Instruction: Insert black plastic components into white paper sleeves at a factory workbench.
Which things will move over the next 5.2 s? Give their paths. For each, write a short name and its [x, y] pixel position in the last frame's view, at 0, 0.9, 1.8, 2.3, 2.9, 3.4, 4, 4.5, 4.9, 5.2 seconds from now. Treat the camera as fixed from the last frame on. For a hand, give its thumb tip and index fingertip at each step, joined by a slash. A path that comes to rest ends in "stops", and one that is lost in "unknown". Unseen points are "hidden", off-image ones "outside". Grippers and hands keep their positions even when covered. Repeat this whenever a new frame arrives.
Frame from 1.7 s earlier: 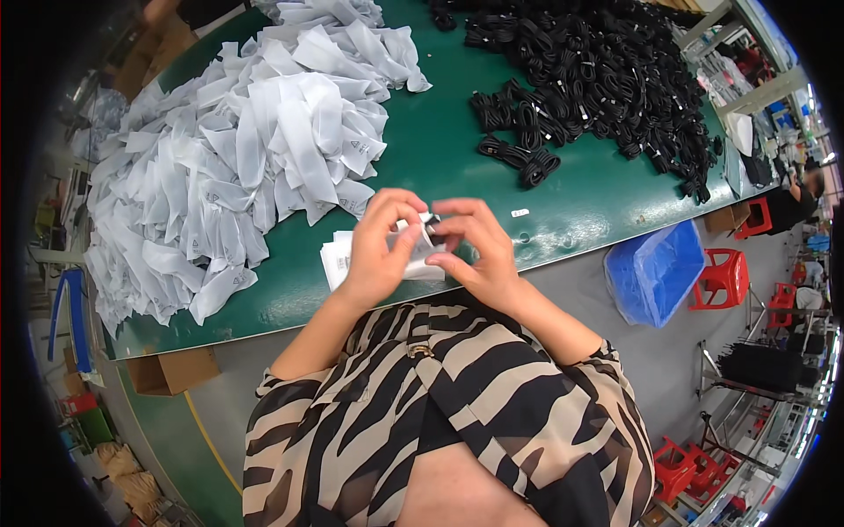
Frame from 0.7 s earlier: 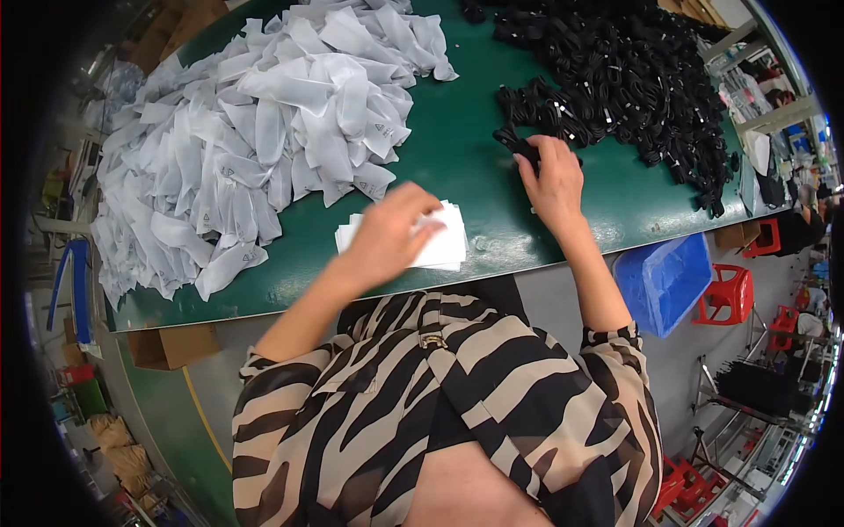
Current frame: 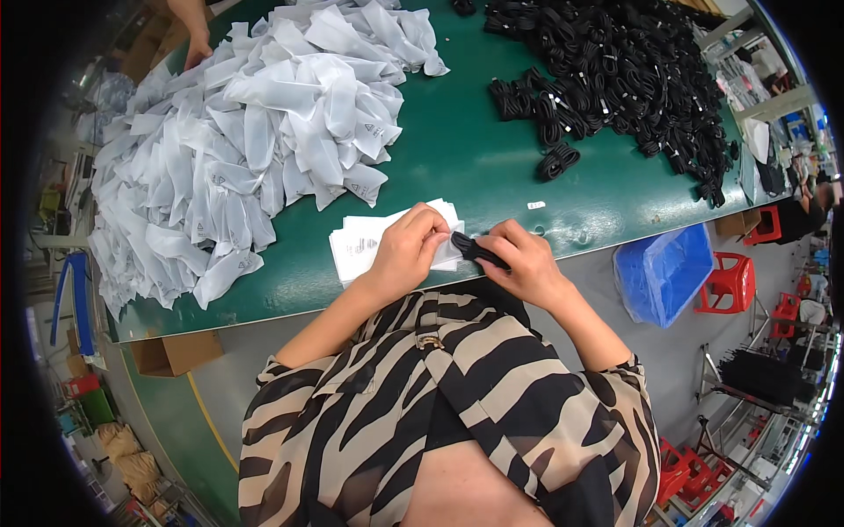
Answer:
white sleeve: [396, 244] [322, 85] hidden hidden hidden hidden hidden hidden hidden hidden
coiled black cable: [557, 162] [553, 159] [485, 249] [475, 237] hidden hidden hidden hidden hidden hidden
white sleeve: hidden [399, 237] [400, 227] [413, 232] [370, 105] [410, 95] stops
coiled black cable: [505, 100] [505, 100] [505, 100] [505, 100] [507, 98] [489, 192] [469, 247] [484, 234] [502, 229] [497, 214]
left hand: [442, 234]/[438, 232] [341, 131]/[333, 104] [447, 245]/[446, 241] [449, 235]/[445, 231] [333, 73]/[323, 54] [448, 243]/[442, 241] [442, 241]/[440, 238] [445, 243]/[444, 241] [445, 247]/[445, 239] [440, 240]/[437, 238]
right hand: [482, 257]/[484, 238] [565, 179]/[568, 155] [499, 235]/[486, 249] [483, 244]/[480, 222] [500, 109]/[511, 96] [498, 207]/[504, 190] [491, 257]/[483, 239] [491, 247]/[490, 228] [501, 237]/[504, 197] [508, 224]/[511, 198]

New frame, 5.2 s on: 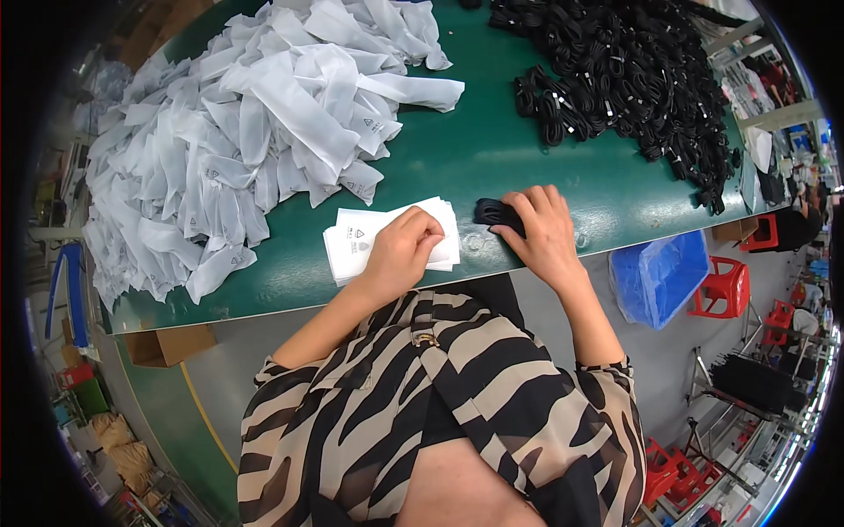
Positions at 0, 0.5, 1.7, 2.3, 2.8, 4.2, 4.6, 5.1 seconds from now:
coiled black cable: [497, 215] [480, 261] hidden hidden hidden hidden hidden hidden
white sleeve: [386, 233] [405, 230] [393, 105] [441, 115] stops
coiled black cable: [550, 121] [550, 121] [563, 117] [500, 205] [510, 214] hidden hidden hidden
white sleeve: hidden hidden [395, 239] [390, 239] [393, 239] [406, 123] [403, 99] [403, 99]
coiled black cable: hidden hidden hidden [540, 123] [540, 123] [541, 118] [521, 163] [479, 246]
left hand: [437, 238]/[434, 236] [449, 245]/[446, 243] [348, 68]/[356, 58] [444, 236]/[439, 230] [439, 232]/[437, 230] [363, 97]/[363, 89] [450, 253]/[446, 239] [440, 238]/[437, 236]
right hand: [507, 224]/[512, 199] [473, 258]/[477, 260] [554, 114]/[573, 111] [501, 211]/[511, 194] [514, 221]/[529, 203] [539, 129]/[555, 114] [523, 176]/[533, 166] [495, 255]/[496, 234]

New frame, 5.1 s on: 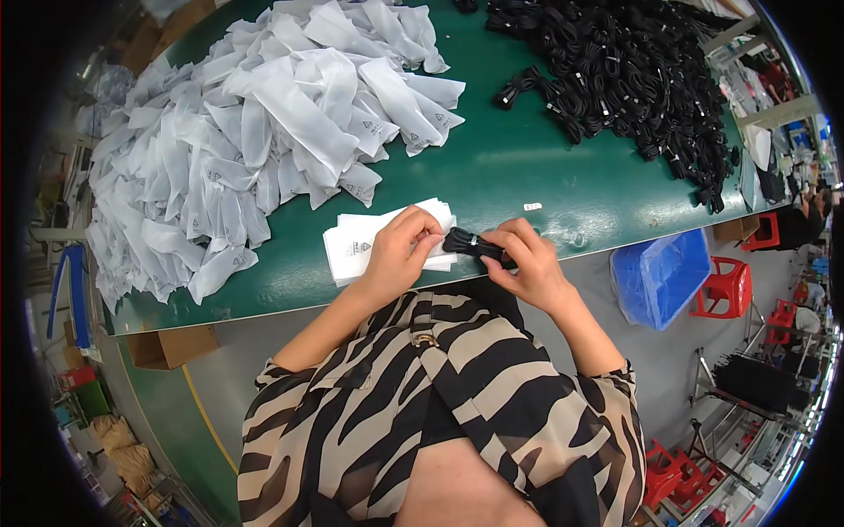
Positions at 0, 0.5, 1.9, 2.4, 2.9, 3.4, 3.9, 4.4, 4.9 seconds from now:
white sleeve: [389, 240] [392, 241] [422, 152] [418, 121] stops
coiled black cable: [516, 88] [516, 88] [516, 88] [527, 127] [488, 194] [478, 240] [477, 246] [482, 222] [474, 246]
left hand: [437, 239]/[434, 237] [432, 237]/[433, 234] [387, 120]/[405, 113] [443, 246]/[440, 231] [442, 237]/[438, 236] [434, 227]/[429, 224] [443, 233]/[440, 231] [427, 227]/[424, 225] [440, 234]/[437, 234]
right hand: [492, 254]/[492, 234] [486, 248]/[488, 241] [515, 121]/[513, 105] [521, 138]/[539, 128] [498, 202]/[508, 199] [498, 241]/[498, 236] [497, 239]/[491, 242] [486, 238]/[497, 224] [476, 266]/[479, 242]

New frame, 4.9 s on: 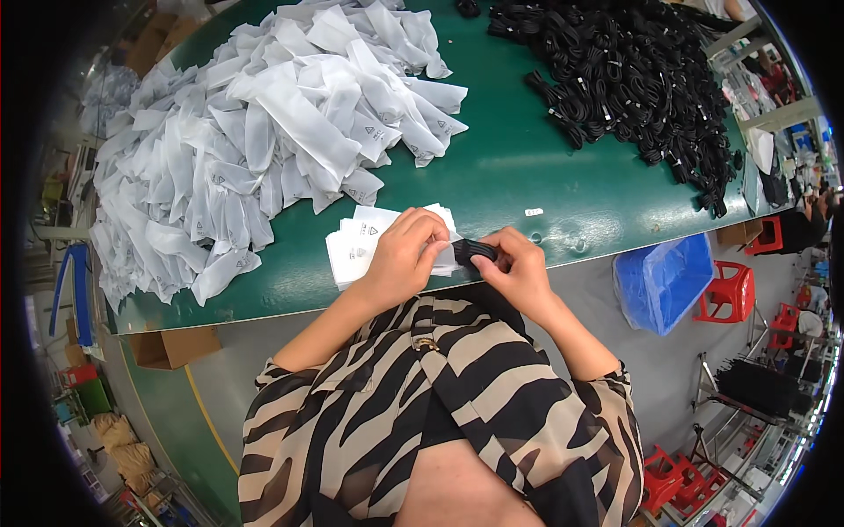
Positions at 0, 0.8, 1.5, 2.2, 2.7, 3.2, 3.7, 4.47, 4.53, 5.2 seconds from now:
white sleeve: [400, 236] [432, 106] hidden hidden hidden hidden hidden hidden hidden hidden
coiled black cable: [568, 130] [569, 126] [506, 191] [471, 253] [475, 265] [512, 245] [491, 212] [483, 257] [480, 250] hidden
white sleeve: hidden [396, 246] [386, 246] [389, 246] [394, 253] [386, 240] [386, 242] [401, 240] [401, 241] [368, 81]
left hand: [442, 240]/[438, 240] [407, 83]/[419, 81] [448, 251]/[444, 240] [437, 244]/[433, 242] [443, 252]/[441, 247] [438, 258]/[437, 247] [437, 253]/[435, 249] [447, 245]/[445, 241] [448, 243]/[446, 239] [343, 56]/[345, 39]
right hand: [477, 272]/[480, 248] [563, 128]/[572, 112] [518, 202]/[517, 176] [483, 265]/[463, 248] [474, 277]/[465, 264] [513, 252]/[508, 221] [502, 225]/[506, 200] [477, 264]/[475, 237] [480, 256]/[485, 232] [549, 105]/[557, 95]

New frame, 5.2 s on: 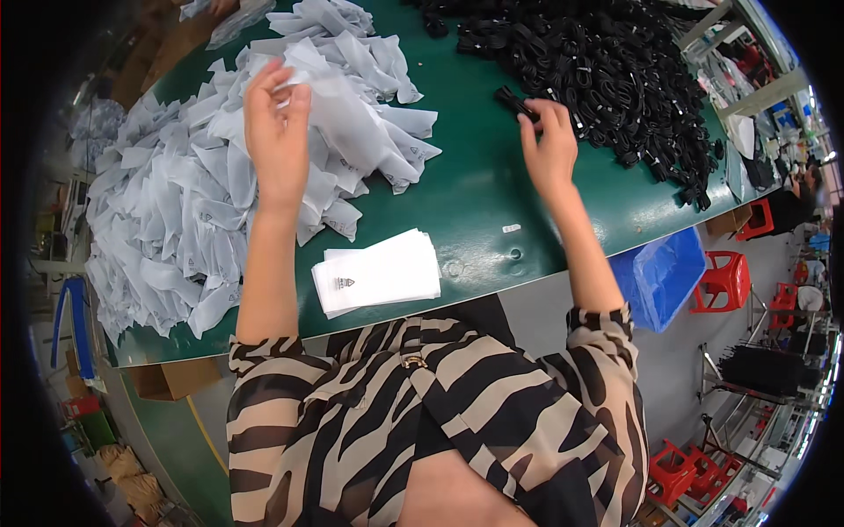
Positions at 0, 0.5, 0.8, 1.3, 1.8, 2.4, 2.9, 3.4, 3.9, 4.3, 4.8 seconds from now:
coiled black cable: [516, 104] [476, 171] [463, 264] [458, 287] hidden hidden hidden hidden hidden hidden hidden
white sleeve: [378, 273] [378, 273] [379, 273] [382, 272] [422, 238] [429, 97] stops
coiled black cable: hidden [537, 114] [537, 114] [537, 114] [537, 114] [527, 136] [463, 259] [458, 278] [443, 286] [459, 273] hidden
white sleeve: hidden hidden hidden hidden [373, 271] [373, 271] [375, 272] [377, 273] [385, 268] [403, 270] [383, 112]
left hand: [312, 93]/[314, 75] [430, 278]/[425, 270] [418, 266]/[415, 264] [428, 272]/[424, 269] [416, 227]/[412, 225] [428, 281]/[425, 263] [417, 264]/[414, 263] [428, 272]/[428, 270] [421, 272]/[421, 270] [432, 260]/[428, 260] [336, 87]/[346, 80]
right hand: [521, 118]/[529, 107] [491, 182]/[493, 174] [483, 266]/[476, 256] [464, 294]/[459, 276] [472, 245]/[471, 225] [532, 146]/[544, 132] [477, 272]/[482, 254] [463, 292]/[464, 281] [466, 299]/[452, 281] [457, 283]/[459, 260] [547, 157]/[553, 145]

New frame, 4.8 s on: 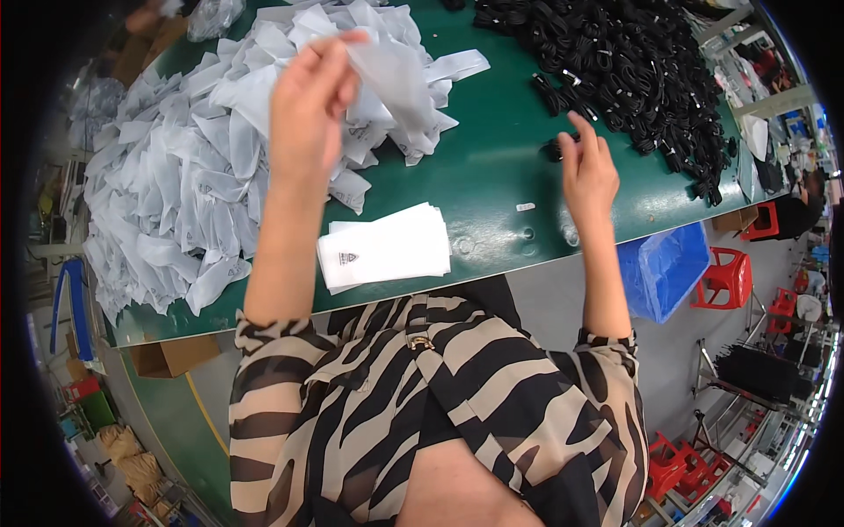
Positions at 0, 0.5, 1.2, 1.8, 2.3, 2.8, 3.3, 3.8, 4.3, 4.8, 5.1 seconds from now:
white sleeve: [393, 82] [362, 80] [362, 80] [362, 80] hidden hidden hidden hidden hidden hidden hidden
coiled black cable: [558, 149] [528, 183] [472, 258] [467, 223] hidden hidden hidden hidden hidden hidden hidden
white sleeve: [385, 249] [385, 249] [391, 258] [429, 248] [403, 90] stops
coiled black cable: [547, 95] [547, 95] [547, 95] [547, 95] [552, 93] [483, 216] [459, 253] [470, 246] [465, 263] [463, 269] hidden
white sleeve: hidden hidden hidden hidden [389, 248] [380, 252] [381, 251] [383, 252] [383, 253] [401, 248] [429, 221]
left hand: [345, 53]/[355, 46] [433, 258]/[431, 240] [435, 250]/[432, 248] [453, 214]/[450, 214] [369, 145]/[364, 129] [430, 250]/[424, 246] [428, 245]/[427, 243] [424, 246]/[424, 244] [430, 253]/[428, 250] [435, 262]/[436, 260] [411, 203]/[409, 204]
right hand: [562, 136]/[569, 124] [523, 194]/[538, 175] [471, 270]/[466, 246] [462, 250]/[464, 225] [555, 101]/[568, 92] [495, 229]/[502, 209] [481, 269]/[469, 249] [486, 261]/[482, 237] [477, 275]/[471, 255] [466, 266]/[467, 267] [470, 222]/[479, 194]

